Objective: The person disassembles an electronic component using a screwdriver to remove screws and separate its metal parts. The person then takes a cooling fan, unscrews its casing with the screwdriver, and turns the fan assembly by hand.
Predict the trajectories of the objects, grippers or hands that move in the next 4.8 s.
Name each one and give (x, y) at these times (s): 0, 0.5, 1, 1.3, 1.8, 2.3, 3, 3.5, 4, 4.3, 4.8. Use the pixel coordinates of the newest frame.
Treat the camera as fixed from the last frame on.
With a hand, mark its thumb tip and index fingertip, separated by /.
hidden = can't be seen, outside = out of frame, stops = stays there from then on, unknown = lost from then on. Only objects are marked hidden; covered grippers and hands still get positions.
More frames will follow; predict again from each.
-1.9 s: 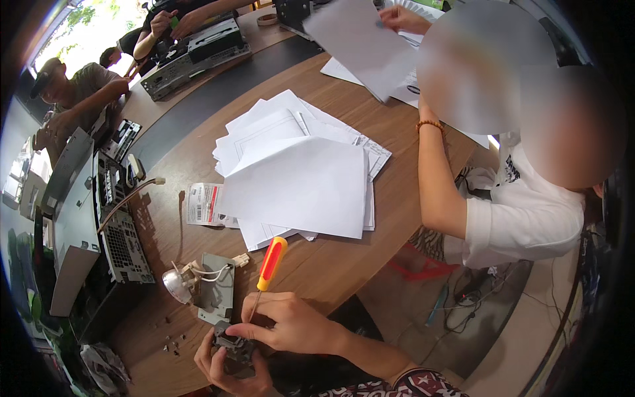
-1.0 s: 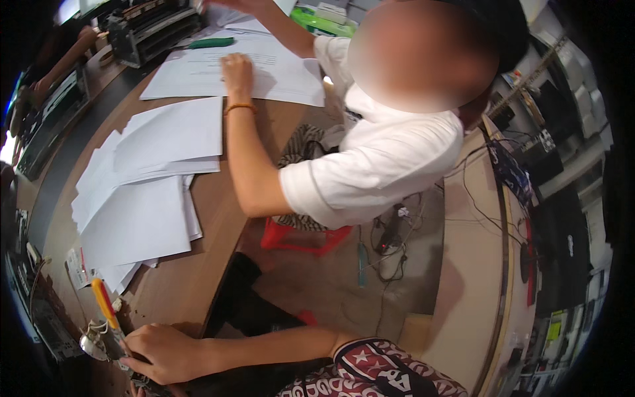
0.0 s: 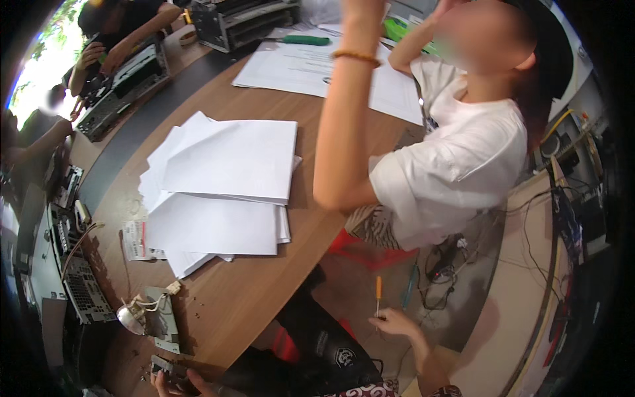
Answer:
red and yellow screwdriver: (378, 294) hidden hidden hidden hidden (423, 267) (264, 315) (265, 316) (267, 320) (262, 320) (277, 337)
small gray metal lamp housing: (167, 370) (182, 366) (191, 363) (196, 368) (200, 364) (206, 359) (210, 361) stops
left hand: (192, 369)/(161, 372) (210, 367)/(175, 371) (220, 364)/(186, 368) (222, 365)/(185, 376) (227, 365)/(190, 372) (229, 367)/(202, 366) (230, 373)/(188, 360) stops
right hand: (371, 319)/(374, 326) (360, 260)/(360, 260) (369, 258)/(370, 259) (370, 260)/(371, 261) (364, 264)/(366, 266) (377, 279)/(376, 284) (224, 362)/(221, 355) (226, 363)/(220, 357) (223, 364)/(221, 359) (218, 364)/(220, 359) (226, 370)/(233, 366)

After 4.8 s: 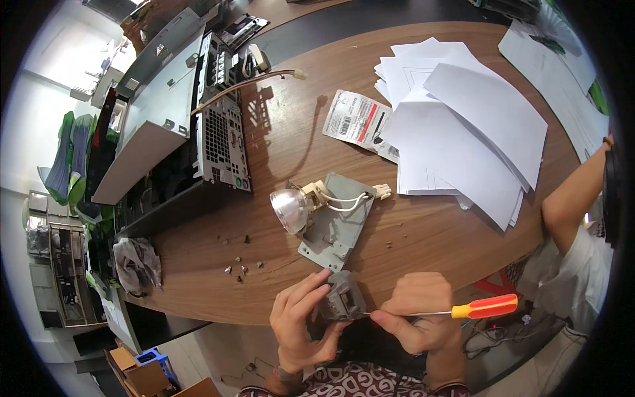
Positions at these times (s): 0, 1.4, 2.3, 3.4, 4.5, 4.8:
red and yellow screwdriver: (464, 312) (512, 282) (508, 258) (500, 256) (504, 248) (509, 248)
small gray metal lamp housing: (342, 297) (349, 292) (333, 303) (321, 306) (305, 309) (222, 304)
left hand: (350, 315)/(324, 286) (354, 311)/(329, 286) (348, 323)/(316, 304) (347, 309)/(300, 310) (329, 324)/(271, 301) (246, 316)/(192, 303)
right hand: (373, 319)/(384, 318) (428, 253)/(435, 262) (431, 236)/(439, 252) (428, 234)/(437, 249) (428, 230)/(435, 244) (438, 233)/(442, 250)

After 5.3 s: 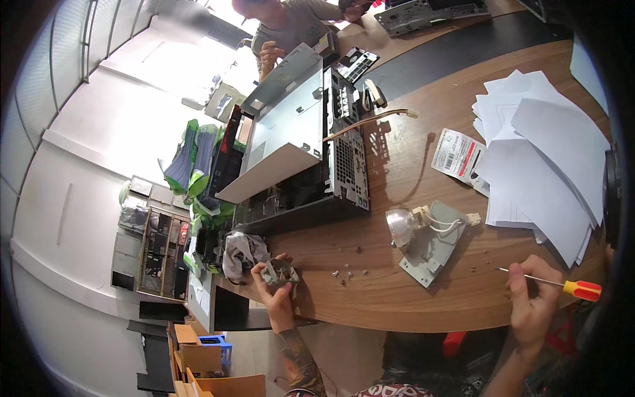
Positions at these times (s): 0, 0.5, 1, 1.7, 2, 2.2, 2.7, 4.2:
small gray metal lamp housing: (281, 273) (271, 276) (271, 264) (289, 267) (285, 267) (294, 269) (291, 270) (296, 268)
left hand: (288, 286)/(268, 263) (250, 280)/(262, 258) (284, 275)/(259, 259) (297, 272)/(275, 256) (298, 271)/(274, 255) (304, 272)/(278, 255) (302, 271)/(277, 256) (249, 104)/(242, 101)
right hand: (513, 268)/(517, 286) (518, 270)/(519, 290) (517, 268)/(518, 288) (510, 270)/(513, 287) (507, 268)/(511, 285) (514, 272)/(517, 289) (514, 267)/(516, 286) (518, 255)/(517, 272)

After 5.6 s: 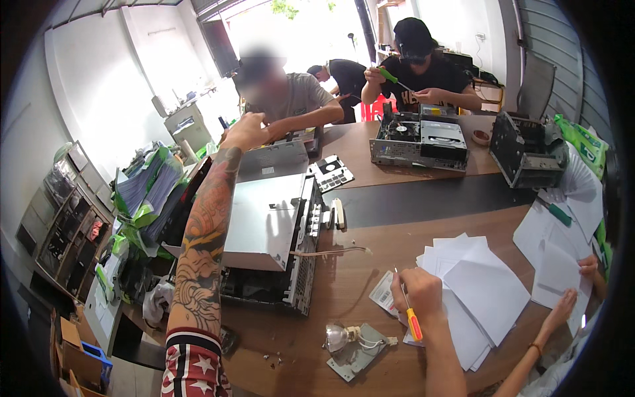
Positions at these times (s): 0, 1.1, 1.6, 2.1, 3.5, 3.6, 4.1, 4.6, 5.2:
red and yellow screwdriver: (411, 317) (411, 315) (413, 315) (422, 316) (424, 308) stops
black and silver cooling fan: hidden (294, 128) (282, 134) (285, 181) (358, 329) (355, 329) (353, 328) (361, 330) (361, 331)
left hand: (266, 129)/(267, 121) (259, 158)/(259, 149) (275, 144)/(273, 134) (263, 184)/(271, 183) (327, 356)/(351, 325) (329, 360)/(349, 326) (329, 351)/(323, 323) (332, 347)/(334, 327) (334, 348)/(336, 330)
right hand: (398, 276)/(403, 284) (394, 277)/(400, 285) (397, 277)/(403, 285) (398, 278)/(405, 287) (366, 328)/(363, 312) (363, 331)/(360, 315) (364, 330)/(360, 314) (372, 332)/(365, 315) (375, 333)/(368, 317)

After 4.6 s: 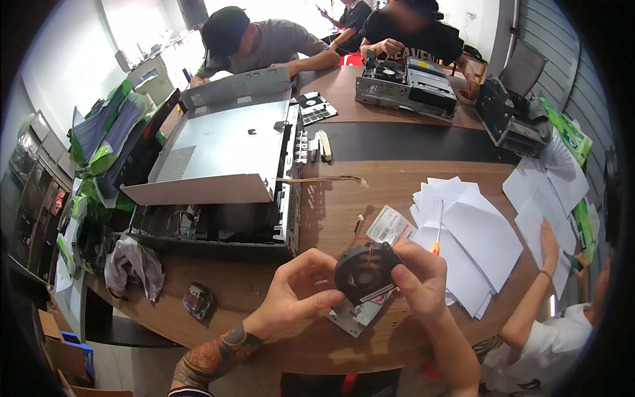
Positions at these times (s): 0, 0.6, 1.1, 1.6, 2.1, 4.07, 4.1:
black and silver cooling fan: (368, 272) (368, 274) (368, 272) (368, 272) (368, 272) (354, 285) (354, 285)
left hand: (340, 296)/(338, 271) (343, 296)/(341, 273) (342, 296)/(340, 272) (343, 294)/(341, 270) (344, 294)/(341, 271) (336, 316)/(334, 282) (336, 315)/(334, 280)
right hand: (389, 272)/(376, 252) (391, 272)/(378, 254) (393, 271)/(379, 254) (391, 270)/(378, 254) (390, 271)/(378, 253) (373, 278)/(361, 267) (374, 277)/(362, 266)

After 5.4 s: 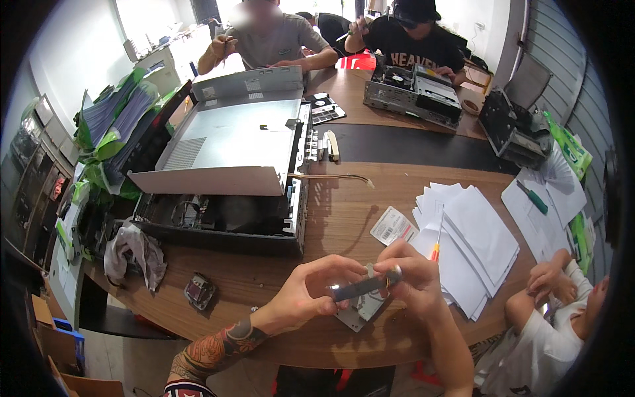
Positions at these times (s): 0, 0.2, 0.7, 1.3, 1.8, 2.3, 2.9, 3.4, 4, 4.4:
red and yellow screwdriver: (436, 248) (436, 248) (436, 248) (436, 248) (436, 248) (436, 248) (436, 248) (436, 248) (439, 249) (437, 304)
black and silver cooling fan: (362, 286) (363, 283) (356, 263) (360, 274) (356, 275) (350, 274) (345, 277) (343, 278) (338, 236) (298, 270)
left hand: (342, 308)/(361, 269) (340, 305)/(365, 265) (345, 298)/(348, 237) (350, 311)/(354, 240) (344, 296)/(351, 239) (343, 287)/(351, 245) (349, 285)/(342, 241) (327, 275)/(330, 241) (311, 245)/(324, 221) (270, 276)/(300, 244)
right hand: (383, 289)/(375, 264) (383, 286)/(376, 262) (382, 282)/(384, 236) (360, 311)/(380, 229) (358, 307)/(377, 236) (358, 297)/(376, 240) (357, 292)/(369, 255) (356, 293)/(362, 264) (432, 254)/(448, 250) (441, 303)/(437, 296)

